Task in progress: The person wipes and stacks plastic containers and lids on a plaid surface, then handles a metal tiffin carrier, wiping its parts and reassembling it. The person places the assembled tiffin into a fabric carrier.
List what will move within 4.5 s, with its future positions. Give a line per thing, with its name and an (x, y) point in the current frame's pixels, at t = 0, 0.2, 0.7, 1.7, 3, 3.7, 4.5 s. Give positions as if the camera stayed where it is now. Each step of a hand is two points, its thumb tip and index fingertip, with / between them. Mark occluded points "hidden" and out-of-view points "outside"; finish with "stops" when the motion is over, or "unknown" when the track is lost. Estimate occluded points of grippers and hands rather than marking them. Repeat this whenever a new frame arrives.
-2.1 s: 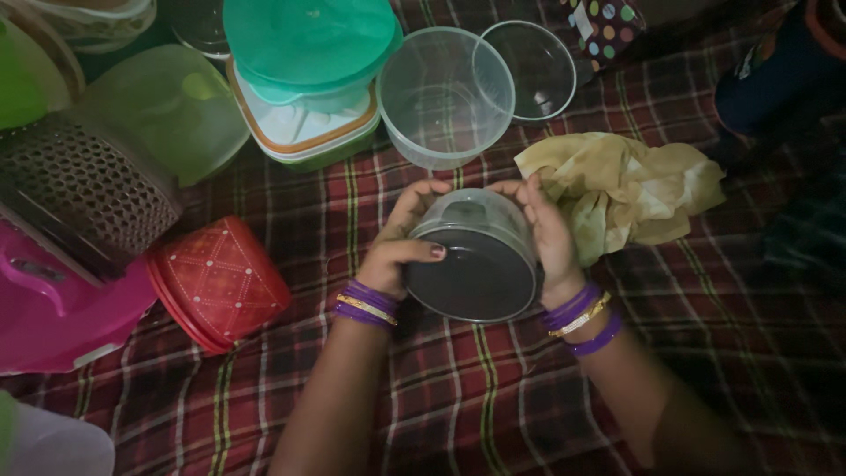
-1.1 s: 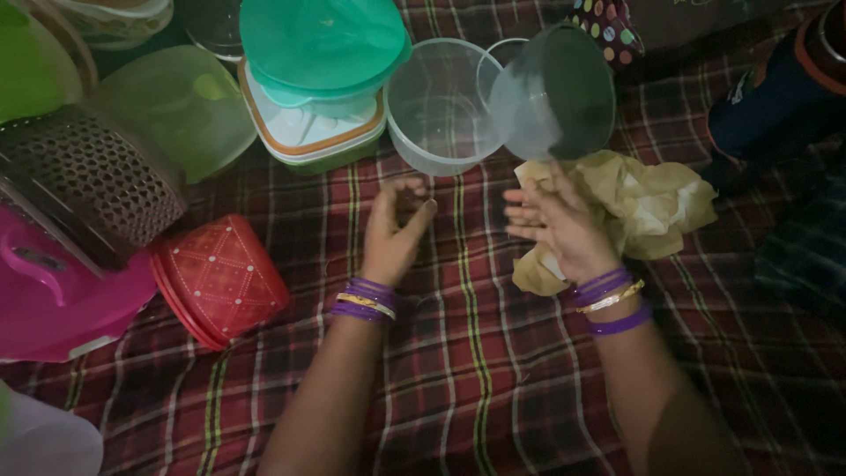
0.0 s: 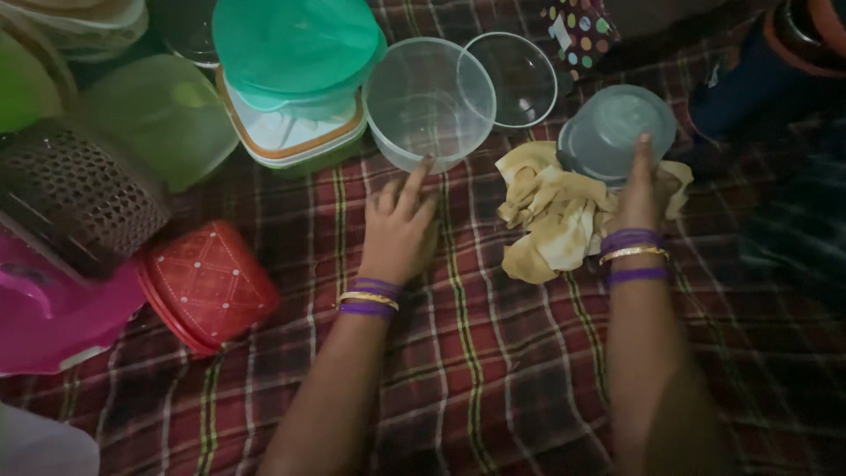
small clear container with dark lid: (617, 132) (623, 137) (597, 146) (450, 197) (449, 195) hidden hidden
large clear round plastic container: (430, 104) (430, 104) (439, 151) (449, 202) (451, 199) (450, 207) (452, 207)
dark round clip lid: (508, 81) (508, 81) (508, 81) (508, 81) (572, 139) (455, 187) (452, 197)
left hand: (431, 218)/(437, 192) (444, 218)/(448, 188) (441, 222)/(441, 211) (392, 189)/(380, 173) (377, 182)/(380, 175) (366, 184)/(381, 171) (395, 189)/(387, 167)
right hand: (643, 132)/(645, 151) (644, 131)/(653, 152) (587, 161)/(702, 102) (543, 166)/(554, 144) (584, 125)/(613, 86) (507, 157)/(517, 133) (501, 163)/(503, 138)

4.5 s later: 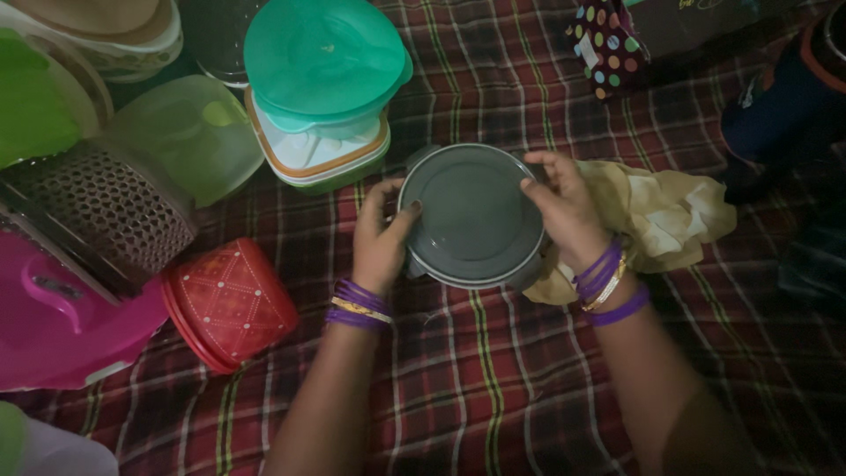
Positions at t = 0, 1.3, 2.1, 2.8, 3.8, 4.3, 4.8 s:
large clear round plastic container: (472, 223) (470, 223) (457, 241) (450, 245) stops
dark round clip lid: (472, 214) (470, 216) (457, 232) (450, 239) stops
left hand: (415, 205)/(407, 183) (408, 210)/(402, 177) (412, 218)/(400, 183) (430, 218)/(404, 169) (418, 218)/(402, 168) (413, 215)/(396, 166) (401, 207)/(390, 191)
right hand: (523, 181)/(525, 155) (506, 184)/(518, 160) (493, 261)/(492, 178) (478, 219)/(485, 156) (470, 211)/(476, 163) (485, 202)/(480, 160) (532, 180)/(547, 144)

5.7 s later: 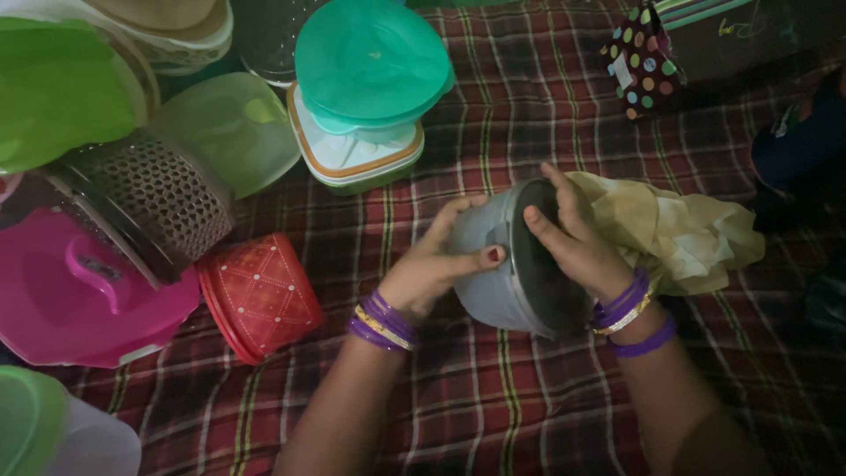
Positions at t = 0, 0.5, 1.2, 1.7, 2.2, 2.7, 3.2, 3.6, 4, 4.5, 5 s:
large clear round plastic container: (500, 264) (503, 261) (518, 263) (517, 276) (522, 263) (505, 243) (505, 244) (506, 246) (504, 247) (507, 248) (534, 265)
dark round clip lid: (549, 258) (547, 255) (549, 238) (515, 224) (533, 212) (504, 183) (506, 184) (502, 186) (500, 188) (504, 185) (537, 209)
left hand: (496, 255)/(488, 202) (503, 249)/(491, 198) (513, 252)/(490, 191) (478, 336)/(474, 192) (494, 311)/(476, 193) (496, 284)/(456, 181) (496, 285)/(469, 173) (496, 287)/(472, 177) (496, 287)/(465, 176) (497, 291)/(469, 171) (524, 331)/(514, 190)
right hand: (531, 210)/(544, 167) (530, 205)/(541, 168) (526, 264)/(526, 196) (557, 243)/(536, 206) (543, 229)/(532, 197) (503, 285)/(544, 159) (494, 289)/(549, 154) (495, 289)/(521, 178) (494, 289)/(516, 188) (507, 271)/(532, 168) (562, 198)/(554, 205)

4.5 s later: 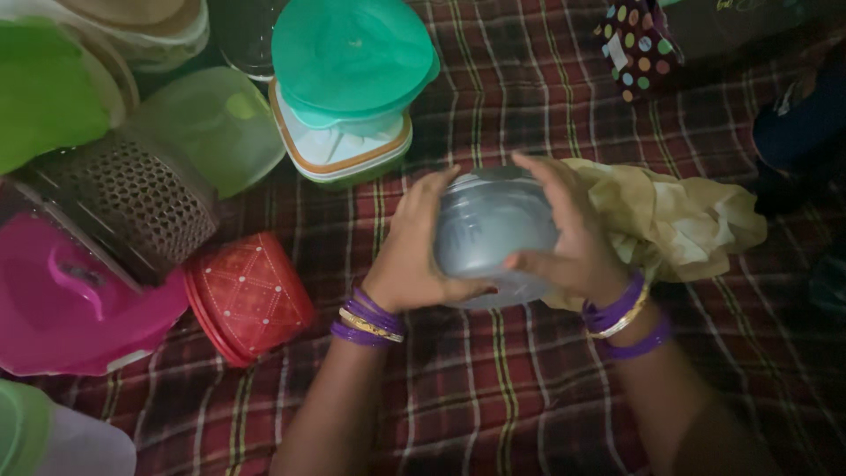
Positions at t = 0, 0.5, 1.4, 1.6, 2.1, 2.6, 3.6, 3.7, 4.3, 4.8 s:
large clear round plastic container: (496, 241) (524, 257) (525, 254) (526, 255) (524, 258) (526, 258) (518, 254) (519, 254) (527, 256) (529, 258)
dark round clip lid: (490, 176) (525, 199) (528, 196) (529, 197) (529, 201) (528, 201) (510, 195) (513, 196) (524, 204) (527, 206)
left hand: (488, 286)/(454, 163) (517, 325)/(500, 180) (512, 309)/(539, 229) (514, 310)/(538, 230) (514, 313)/(541, 239) (517, 304)/(536, 229) (520, 291)/(480, 202) (521, 291)/(485, 204) (524, 294)/(498, 215) (526, 291)/(503, 206)
right hand: (496, 265)/(518, 157) (550, 187)/(543, 195) (552, 172)/(542, 195) (552, 175)/(539, 195) (554, 172)/(540, 197) (552, 172)/(537, 193) (535, 190)/(514, 181) (532, 199)/(515, 183) (534, 210)/(520, 199) (535, 212)/(513, 201)

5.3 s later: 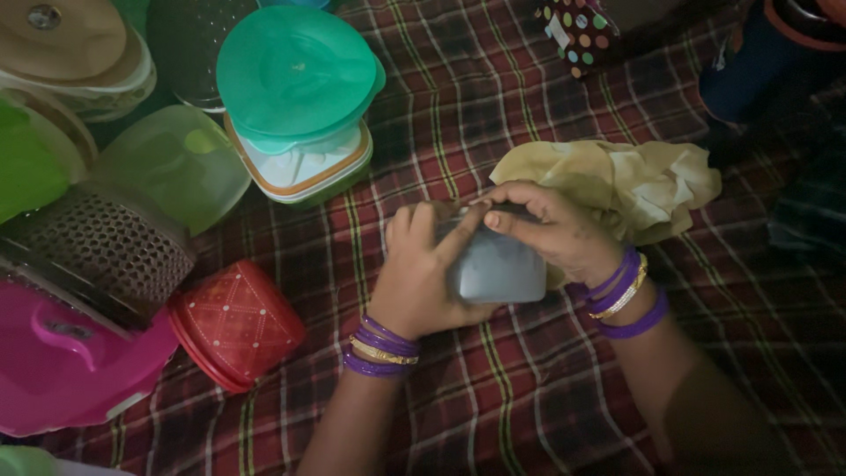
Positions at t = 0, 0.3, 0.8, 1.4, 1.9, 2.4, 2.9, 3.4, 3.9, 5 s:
large clear round plastic container: (494, 258) (496, 256) (506, 266) (498, 267) (482, 272) (468, 260) (457, 270) (460, 279) (459, 282) (475, 299)
dark round clip lid: (492, 212) (494, 211) (505, 221) (489, 222) (478, 220) (466, 211) (453, 221) (455, 232) (450, 235) (480, 256)
left hand: (494, 301)/(484, 202) (496, 299)/(482, 206) (500, 305)/(490, 218) (499, 305)/(456, 216) (497, 331)/(387, 221) (473, 327)/(365, 213) (469, 328)/(400, 216) (467, 323)/(405, 226) (458, 327)/(426, 231) (475, 337)/(463, 249)
right hand: (490, 220)/(476, 209) (491, 221)/(477, 204) (490, 230)/(480, 215) (494, 245)/(475, 215) (543, 195)/(516, 203) (559, 185)/(532, 190) (495, 235)/(480, 207) (479, 247)/(469, 219) (478, 258)/(465, 224) (502, 271)/(480, 245)

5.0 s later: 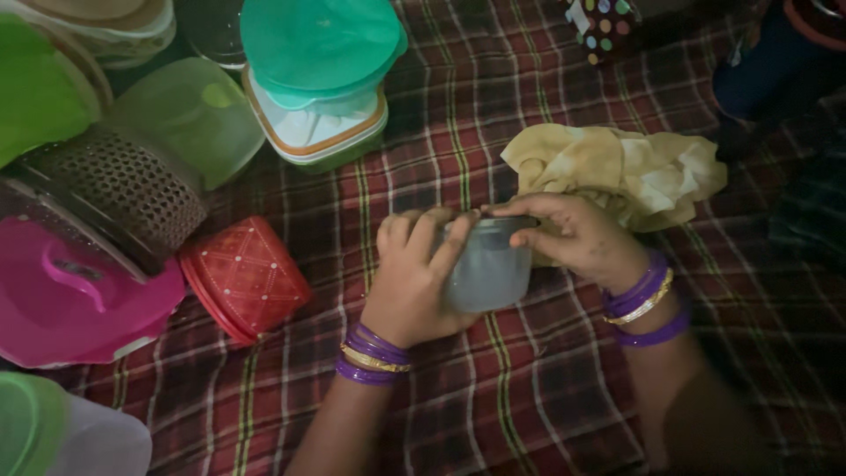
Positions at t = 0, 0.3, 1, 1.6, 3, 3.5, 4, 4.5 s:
large clear round plastic container: (482, 266) (484, 264) (478, 254) (471, 218) (469, 210) (431, 218) (464, 244) (466, 242)
dark round clip lid: (490, 225) (494, 222) (479, 210) (507, 169) (477, 246) (465, 266) (462, 293) (461, 292)
left hand: (478, 304)/(476, 214) (479, 304)/(475, 212) (473, 305)/(460, 193) (461, 254)/(401, 186) (469, 274)/(435, 233) (464, 289)/(458, 240) (483, 299)/(454, 196) (484, 293)/(453, 197)
right hand: (510, 241)/(491, 215) (506, 241)/(492, 214) (502, 245)/(484, 197) (535, 183)/(528, 185) (480, 260)/(523, 217) (463, 299)/(475, 233) (474, 301)/(464, 191) (475, 292)/(465, 191)

